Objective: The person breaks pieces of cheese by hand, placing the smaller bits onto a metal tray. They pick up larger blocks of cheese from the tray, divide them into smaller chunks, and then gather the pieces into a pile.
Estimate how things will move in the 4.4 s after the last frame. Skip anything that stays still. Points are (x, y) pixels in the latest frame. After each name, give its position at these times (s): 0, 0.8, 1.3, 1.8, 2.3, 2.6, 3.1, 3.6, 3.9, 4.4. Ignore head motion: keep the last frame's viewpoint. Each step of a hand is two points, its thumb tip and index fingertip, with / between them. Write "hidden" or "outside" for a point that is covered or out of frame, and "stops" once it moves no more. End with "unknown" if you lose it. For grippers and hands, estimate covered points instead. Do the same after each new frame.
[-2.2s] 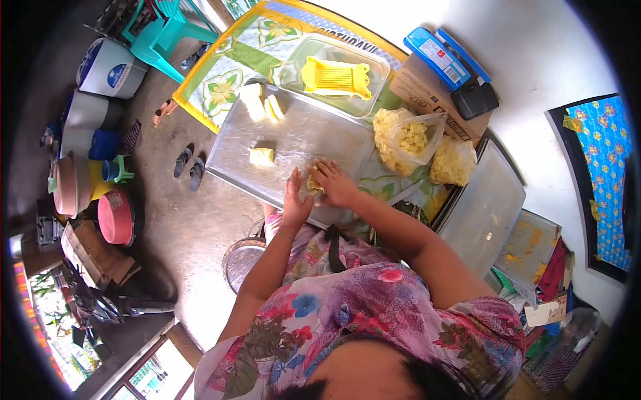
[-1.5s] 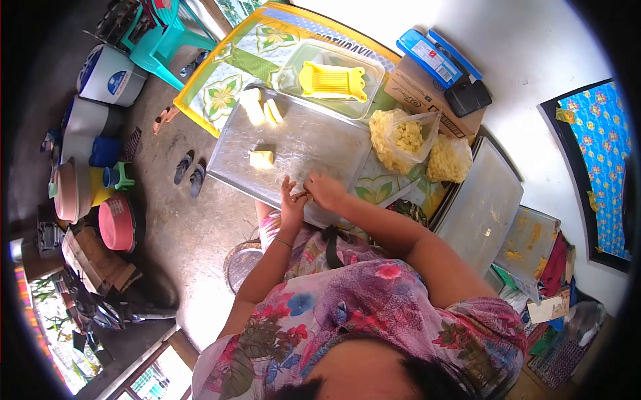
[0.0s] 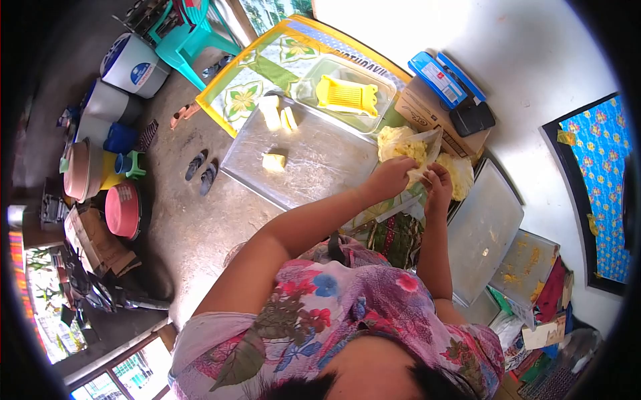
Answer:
pale yellow cheese slab: (285, 121) (285, 121) (285, 121) (285, 121) (286, 131) (288, 124) (287, 128) (287, 138) (286, 140) (295, 140)
left hand: (406, 174)/(415, 166) (275, 165)/(272, 159) (280, 126)/(272, 114) (282, 123)/(283, 105) (272, 123)/(284, 114) (281, 117)/(289, 113) (284, 121)/(292, 115) (286, 134)/(293, 127) (283, 137)/(291, 128) (288, 142)/(292, 132)
right hand: (431, 172)/(432, 165) (364, 180)/(363, 174) (332, 167)/(331, 161) (331, 154)/(332, 148) (298, 124)/(302, 118) (292, 118)/(295, 114) (296, 121)/(297, 118) (303, 126)/(298, 128) (303, 128)/(299, 129) (297, 139)/(302, 132)

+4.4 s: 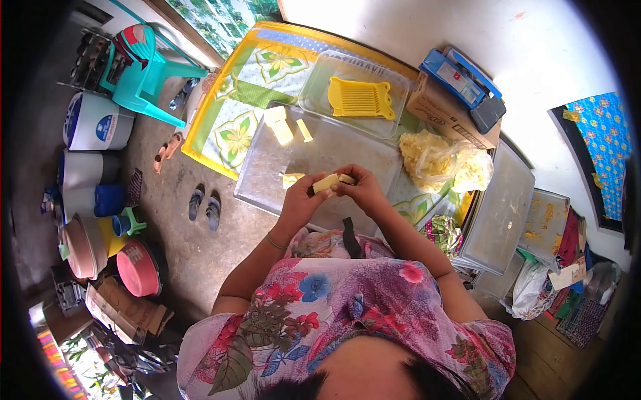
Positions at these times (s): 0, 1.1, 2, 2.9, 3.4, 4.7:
pale yellow cheese slab: (327, 183) (337, 177) (339, 178) (338, 177) (339, 172) (363, 174)
left hand: (326, 192)/(324, 177) (330, 175)/(333, 166) (332, 176)/(334, 167) (333, 175)/(335, 165) (332, 173)/(332, 162) (357, 183)/(353, 175)
right hand: (334, 187)/(336, 176) (347, 176)/(344, 169) (348, 169)/(346, 169) (345, 178)/(346, 169) (343, 174)/(347, 165) (364, 182)/(364, 170)

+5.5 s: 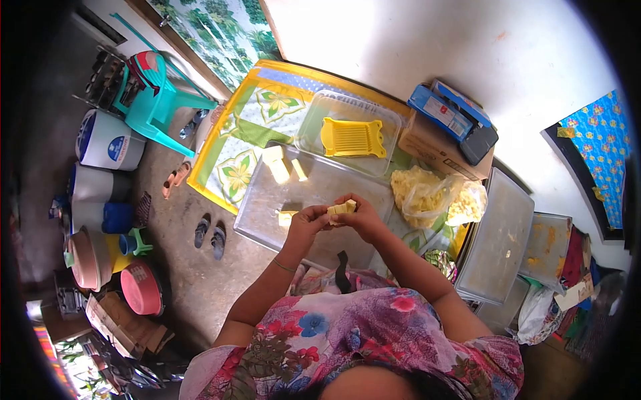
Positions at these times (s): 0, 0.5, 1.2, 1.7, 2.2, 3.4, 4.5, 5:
pale yellow cheese slab: (340, 209) (341, 209) (323, 216) (325, 218) (333, 221) (333, 229) (334, 230) (338, 229)
left hand: (327, 216)/(329, 209) (333, 220)/(333, 211) (320, 218)/(322, 212) (324, 226)/(323, 219) (328, 232)/(329, 225) (328, 233)/(330, 225) (332, 240)/(327, 227) (337, 240)/(334, 229)
right hand: (336, 218)/(338, 203) (336, 217)/(339, 205) (343, 215)/(345, 204) (333, 222)/(330, 216) (340, 223)/(337, 221) (342, 232)/(339, 226) (340, 236)/(336, 231) (343, 235)/(341, 232)

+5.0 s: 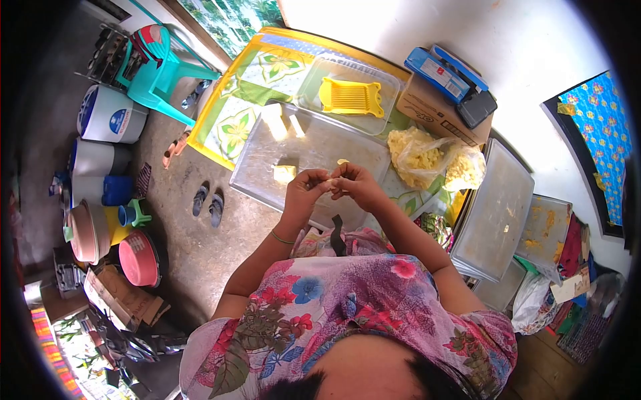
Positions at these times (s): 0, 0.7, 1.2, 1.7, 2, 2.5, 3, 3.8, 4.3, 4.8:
pale yellow cheese slab: (333, 182) (330, 178) (333, 177) (345, 163) stops
left hand: (329, 185)/(326, 174) (329, 183)/(328, 177) (327, 181)/(326, 176) (347, 192)/(348, 176) (337, 194)/(337, 183) (334, 185)/(334, 172) (347, 180)/(353, 172) (341, 173)/(344, 173) (335, 176)/(338, 175) (334, 176)/(339, 175)
right hand: (335, 181)/(334, 178) (332, 181)/(334, 176) (340, 173)/(337, 172) (387, 161)/(382, 161) (443, 149)/(442, 145) (375, 175)/(372, 167) (393, 176)/(391, 170) (352, 177)/(349, 167) (351, 173)/(347, 171) (349, 176)/(345, 170)

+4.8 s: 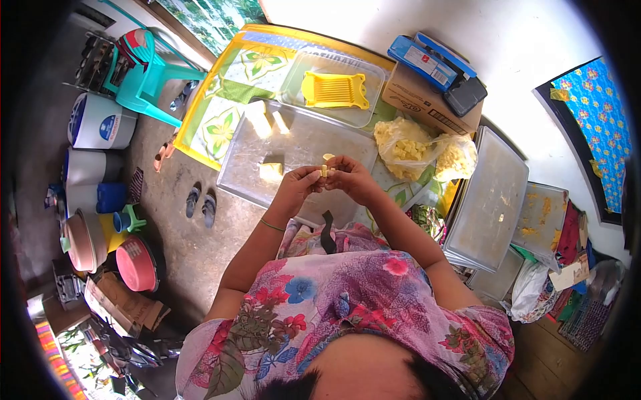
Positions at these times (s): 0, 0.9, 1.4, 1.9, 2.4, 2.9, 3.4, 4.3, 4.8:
small cheese chunk: (324, 171) (330, 172) (325, 173) (322, 186) (325, 181) (332, 180) (320, 186) (323, 173) (326, 174)
left hand: (317, 172)/(323, 170) (320, 177)/(323, 173) (321, 176)/(323, 174) (318, 179)/(315, 174) (325, 184)/(324, 180) (326, 179)/(329, 177) (317, 188)/(320, 181) (318, 169)/(322, 169) (318, 173)/(323, 171)
right hand: (332, 172)/(328, 165) (328, 179)/(328, 166) (329, 171)/(326, 171) (349, 183)/(353, 176) (339, 187)/(341, 178) (336, 181)/(335, 177) (342, 179)/(346, 173) (329, 174)/(328, 157) (330, 174)/(328, 159)

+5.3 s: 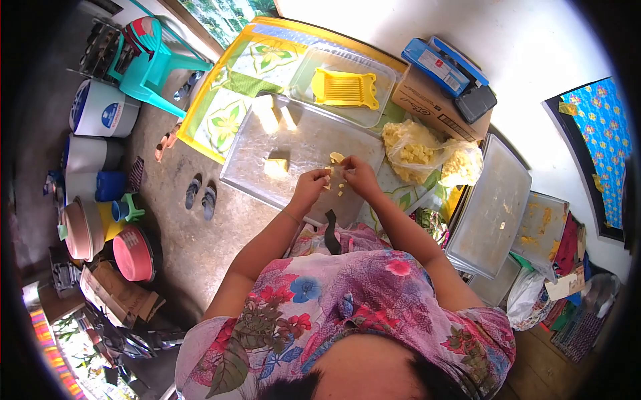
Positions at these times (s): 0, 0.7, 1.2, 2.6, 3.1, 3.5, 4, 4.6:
pale yellow cheese slab: (337, 157) (327, 160) (321, 175) (314, 176) (313, 174) (316, 181) stops
left hand: (329, 178)/(330, 174) (325, 167)/(327, 159) (316, 177)/(318, 165) (311, 183)/(307, 168) (314, 181)/(309, 171) (308, 183)/(310, 173) (306, 184)/(309, 174) (313, 190)/(311, 169)
right hand: (343, 173)/(343, 165) (333, 168)/(333, 158) (334, 174)/(330, 167) (326, 181)/(319, 168) (323, 179)/(321, 168) (330, 180)/(322, 174) stops

